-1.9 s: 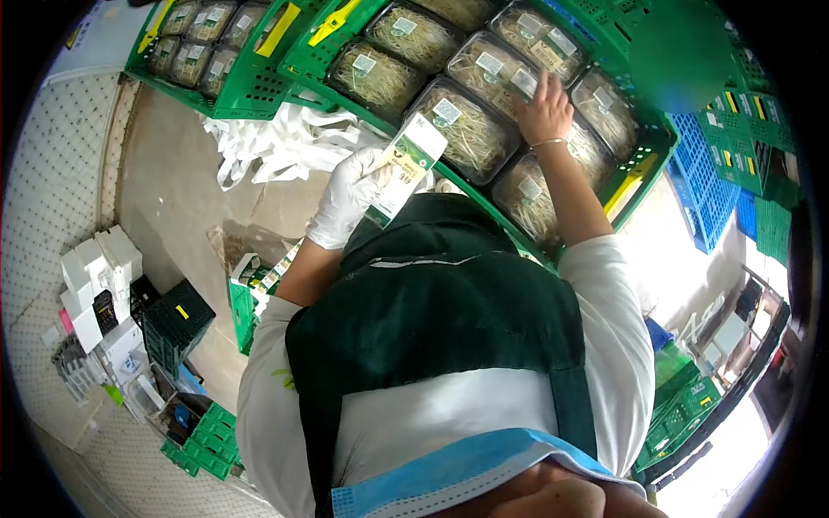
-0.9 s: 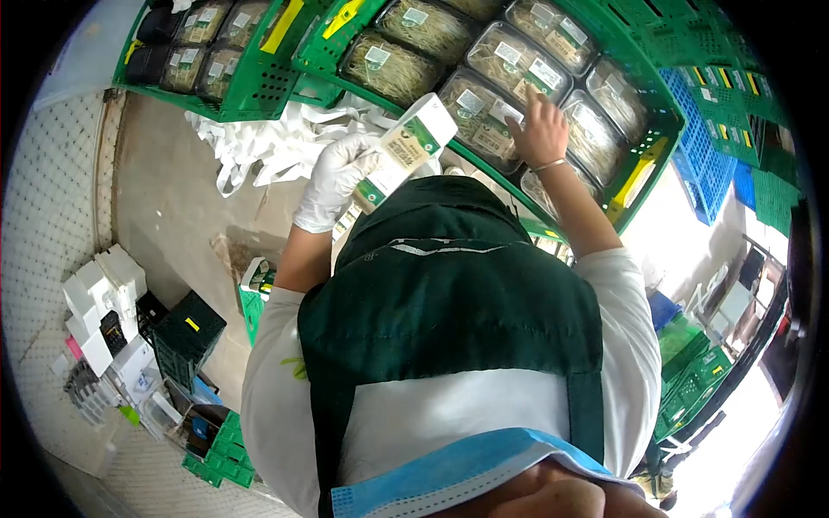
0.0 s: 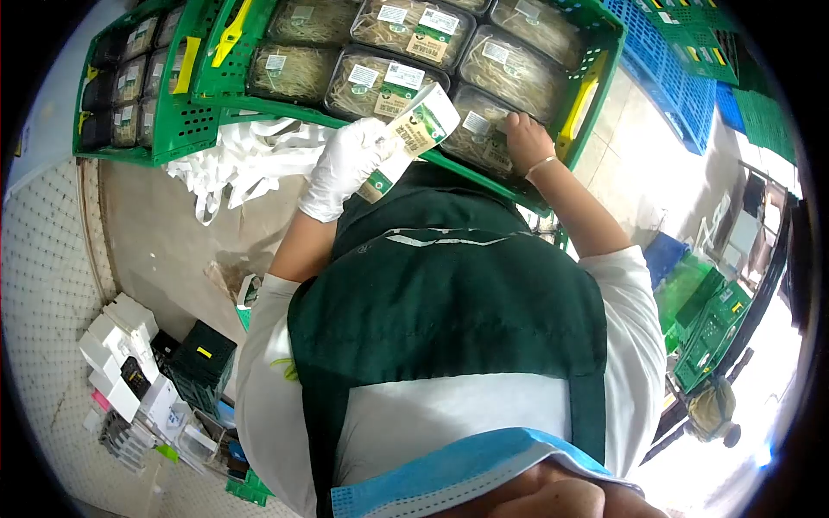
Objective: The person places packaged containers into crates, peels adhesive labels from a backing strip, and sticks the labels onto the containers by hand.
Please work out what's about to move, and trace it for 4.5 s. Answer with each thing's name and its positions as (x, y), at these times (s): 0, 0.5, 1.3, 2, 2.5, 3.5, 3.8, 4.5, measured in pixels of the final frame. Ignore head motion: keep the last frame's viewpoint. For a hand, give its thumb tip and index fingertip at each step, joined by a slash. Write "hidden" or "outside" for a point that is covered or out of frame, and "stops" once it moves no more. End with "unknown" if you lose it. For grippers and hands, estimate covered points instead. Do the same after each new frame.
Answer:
label backing strip: (404, 145) (463, 156) (420, 151) (360, 129) (277, 148) (222, 143) (221, 135) (240, 103)
green and white label: hidden (471, 136) (531, 84) (531, 84) (531, 84) hidden hidden hidden
green and white label: hidden hidden (447, 131) (539, 18) outside hidden hidden hidden
green and white label: hidden hidden hidden hidden (315, 132) (299, 69) stops
green and white label: hidden hidden hidden hidden hidden (220, 111) (318, 17) (324, 17)
left hand: (397, 144)/(394, 142) (469, 153)/(462, 140) (407, 159)/(413, 139) (354, 129)/(354, 128) (267, 135)/(271, 129) (218, 127)/(223, 121) (213, 147)/(218, 141) (236, 86)/(237, 91)
right hand: (513, 130)/(511, 116) (485, 153)/(491, 145) (476, 132)/(475, 110) (560, 26)/(564, 15) (282, 126)/(279, 118) (233, 105)/(235, 94) (322, 19)/outside (246, 90)/(249, 67)

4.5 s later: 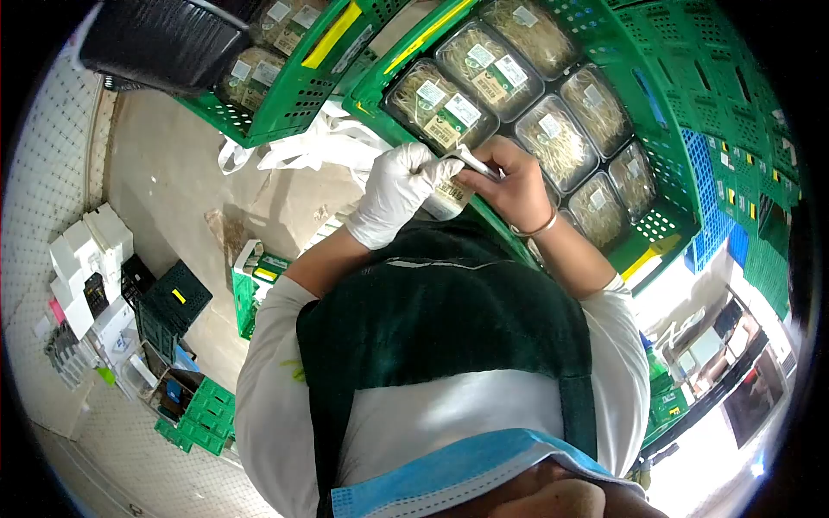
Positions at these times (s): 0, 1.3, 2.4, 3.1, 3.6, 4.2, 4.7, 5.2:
label backing strip: (447, 192) (532, 218) (502, 247) (501, 269) (447, 253) (516, 284) (517, 273) (529, 287)
green and white label: (469, 162) (540, 45) (540, 45) hidden hidden hidden hidden hidden
green and white label: hidden (526, 187) (610, 130) stops
green and white label: hidden hidden hidden (516, 233) (524, 196) (525, 190) stops
green and white label: hidden hidden hidden hidden hidden (536, 264) (568, 255) hidden
left hand: (450, 167)/(445, 169) (548, 216)/(534, 212) (494, 250)/(492, 245) (505, 256)/(493, 254) (438, 269)/(444, 249) (535, 264)/(542, 252) (512, 269)/(510, 265) (532, 277)/(541, 265)
right hand: (459, 180)/(472, 154) (564, 196)/(570, 190) (570, 155)/(583, 146) (549, 232)/(551, 226) (538, 196)/(556, 174) (532, 276)/(537, 256) (576, 252)/(580, 244) (571, 284)/(578, 268)

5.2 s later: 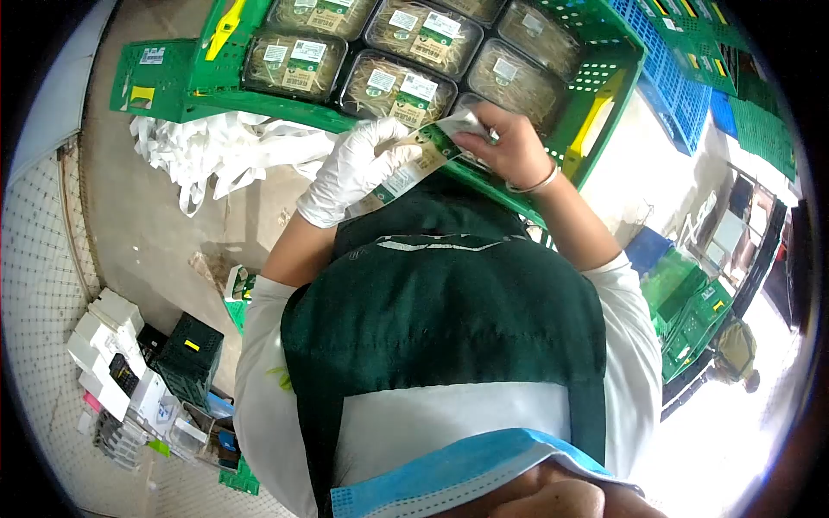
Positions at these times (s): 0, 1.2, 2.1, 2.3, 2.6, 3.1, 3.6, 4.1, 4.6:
label backing strip: (404, 168) (423, 156) (427, 149) (423, 153) (388, 152) (295, 221) (152, 277) (89, 273) (61, 235)
green and white label: (438, 140) (530, 89) (530, 89) (530, 89) (530, 89) hidden hidden hidden hidden
green and white label: hidden (436, 116) (429, 124) (436, 127) (555, 39) hidden hidden hidden hidden
green and white label: hidden hidden hidden hidden hidden hidden hidden (90, 256) (71, 133)
left hand: (405, 155)/(412, 138) (416, 148)/(402, 135) (427, 131)/(431, 124) (423, 129)/(419, 132) (383, 140)/(383, 134) (287, 219)/(290, 210) (150, 282)/(145, 267) (84, 271)/(83, 261) (58, 232)/(58, 222)
right hand: (458, 142)/(461, 120) (439, 136)/(446, 120) (440, 143)/(443, 127) (434, 140)/(437, 125) (571, 35)/(574, 25) (531, 58)/(538, 45) (147, 257)/(135, 245) (85, 261)/(80, 253) (66, 133)/(60, 116)

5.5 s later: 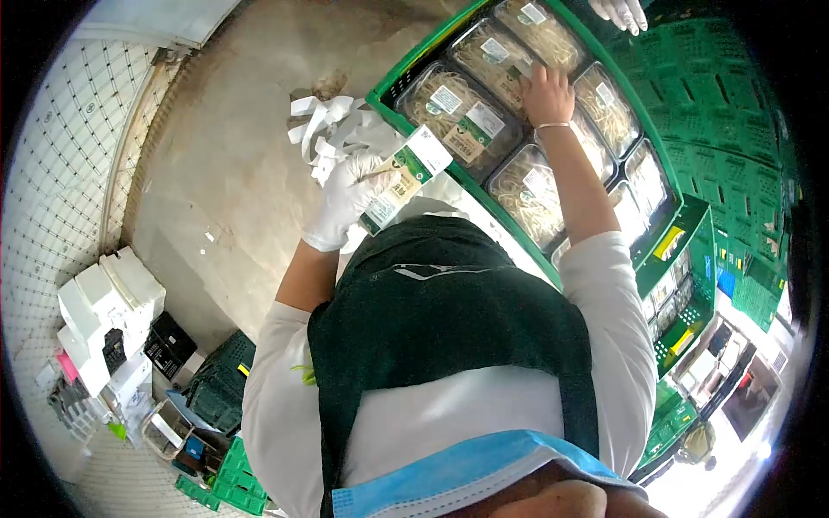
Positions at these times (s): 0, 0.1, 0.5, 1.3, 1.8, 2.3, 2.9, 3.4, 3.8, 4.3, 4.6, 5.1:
label backing strip: (402, 181) (417, 176) (465, 180) (509, 173) (557, 199) (544, 235) (495, 247) (512, 272) (463, 250) (511, 297) (525, 296) (552, 313)
green and white label: hidden hidden (476, 156) (559, 48) (559, 48) hidden hidden hidden hidden hidden hidden hidden
green and white label: hidden hidden hidden (518, 157) (639, 134) (621, 129) (621, 129) (621, 129) (621, 129) hidden hidden hidden
green and white label: hidden hidden hidden hidden hidden (557, 211) (587, 165) stops
green and white label: hidden hidden hidden hidden hidden hidden hidden (529, 254) (546, 213) stops
green and white label: hidden hidden hidden hidden hidden hidden hidden hidden hidden (533, 283) (605, 281) (593, 273)
left hand: (395, 175)/(399, 171) (411, 175)/(418, 163) (471, 157)/(465, 157) (499, 177)/(490, 170) (559, 197)/(548, 194) (535, 229)/(536, 207) (493, 248)/(493, 238) (518, 262)/(519, 243) (452, 253)/(456, 241) (527, 292)/(533, 277) (525, 291)/(525, 285) (550, 315)/(551, 305)
right hand: (519, 81)/(535, 62) (533, 78)/(564, 55) (492, 160)/(491, 145) (562, 144)/(539, 117) (644, 131)/(657, 122) (577, 227)/(578, 202) (587, 171)/(611, 156) (530, 267)/(536, 257) (548, 217)/(569, 203) (531, 294)/(534, 286) (620, 281)/(627, 275) (578, 286)/(589, 264)

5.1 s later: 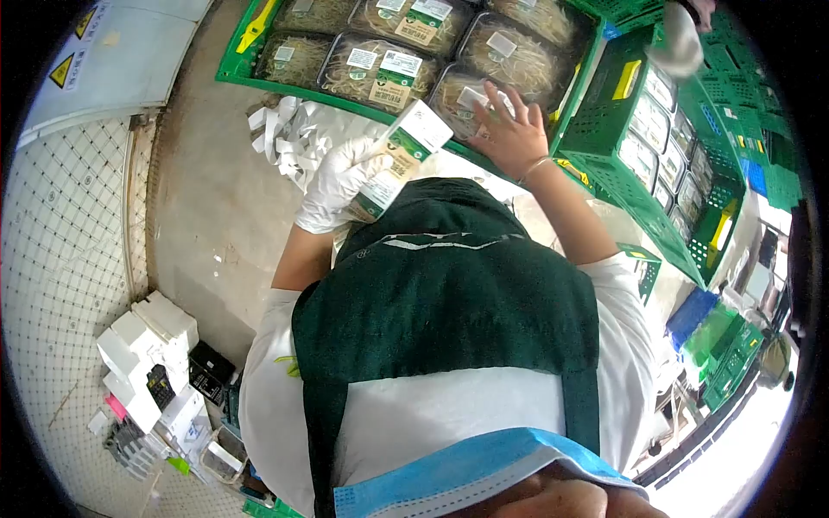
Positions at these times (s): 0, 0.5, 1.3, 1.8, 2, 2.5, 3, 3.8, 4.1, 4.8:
label backing strip: (399, 162) (455, 163) (440, 147) (402, 130) (383, 121) (277, 129) (204, 143) (231, 91) (127, 79) (230, 96)
green and white label: (490, 117) (510, 113) (510, 113) (510, 113) (510, 113) hidden hidden hidden hidden hidden
green and white label: hidden (469, 140) (530, 68) (530, 68) (530, 68) (530, 68) hidden hidden hidden hidden
green and white label: hidden hidden (493, 112) (554, 19) (549, 16) outside hidden hidden hidden hidden
green and white label: hidden hidden hidden hidden hidden (301, 85) (283, 33) (305, 55) stops
green and white label: hidden hidden hidden hidden hidden hidden hidden (244, 63) (327, 14) (329, 12)
left hand: (389, 162)/(396, 153) (461, 148)/(459, 137) (459, 126)/(463, 113) (397, 123)/(396, 125) (371, 121)/(376, 120) (270, 110)/(282, 104) (199, 133)/(209, 132) (230, 81)/(234, 87) (138, 81)/(147, 75) (224, 91)/(233, 84)
right hand: (474, 139)/(477, 108) (477, 149)/(480, 134) (483, 135)/(483, 119) (560, 20)/(567, 5) (555, 20)/outside (309, 78)/(311, 61) (279, 20)/(292, 4) (251, 43)/(252, 41) (328, 14)/outside (244, 64)/(248, 52)

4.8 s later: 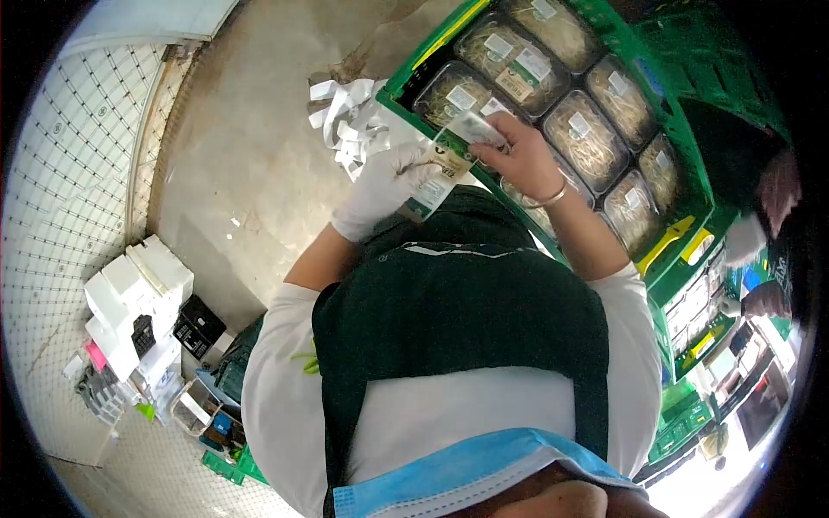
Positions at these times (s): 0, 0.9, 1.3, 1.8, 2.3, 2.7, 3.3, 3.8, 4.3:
label backing strip: (438, 179) (496, 161) (566, 203) (571, 212) (528, 219) (527, 236) (488, 205) (572, 264) (578, 265)
green and white label: (462, 142) (566, 40) (566, 40) (566, 40) hidden hidden hidden hidden hidden
green and white label: hidden (517, 134) (626, 135) (637, 123) (637, 123) (637, 123) (637, 123) (637, 123) hidden
green and white label: hidden hidden hidden (572, 195) (609, 163) (598, 156) stops
green and white label: hidden hidden hidden hidden hidden (554, 223) (556, 204) (573, 201) (573, 201)
green and white label: hidden hidden hidden hidden hidden hidden hidden (590, 253) (604, 262)
left hand: (432, 168)/(437, 154) (487, 154)/(487, 138) (570, 199)/(559, 196) (564, 219)/(563, 203) (534, 215)/(527, 215) (520, 233)/(529, 216) (483, 205)/(481, 196) (590, 263)/(588, 242) (579, 261)/(579, 255)
right hand: (474, 148)/(476, 126) (538, 148)/(531, 122) (640, 139)/(645, 134) (620, 201)/(606, 171) (617, 163)/(627, 152) (570, 233)/(574, 206) (553, 204)/(567, 189) (583, 266)/(590, 248) (615, 259)/(618, 250)

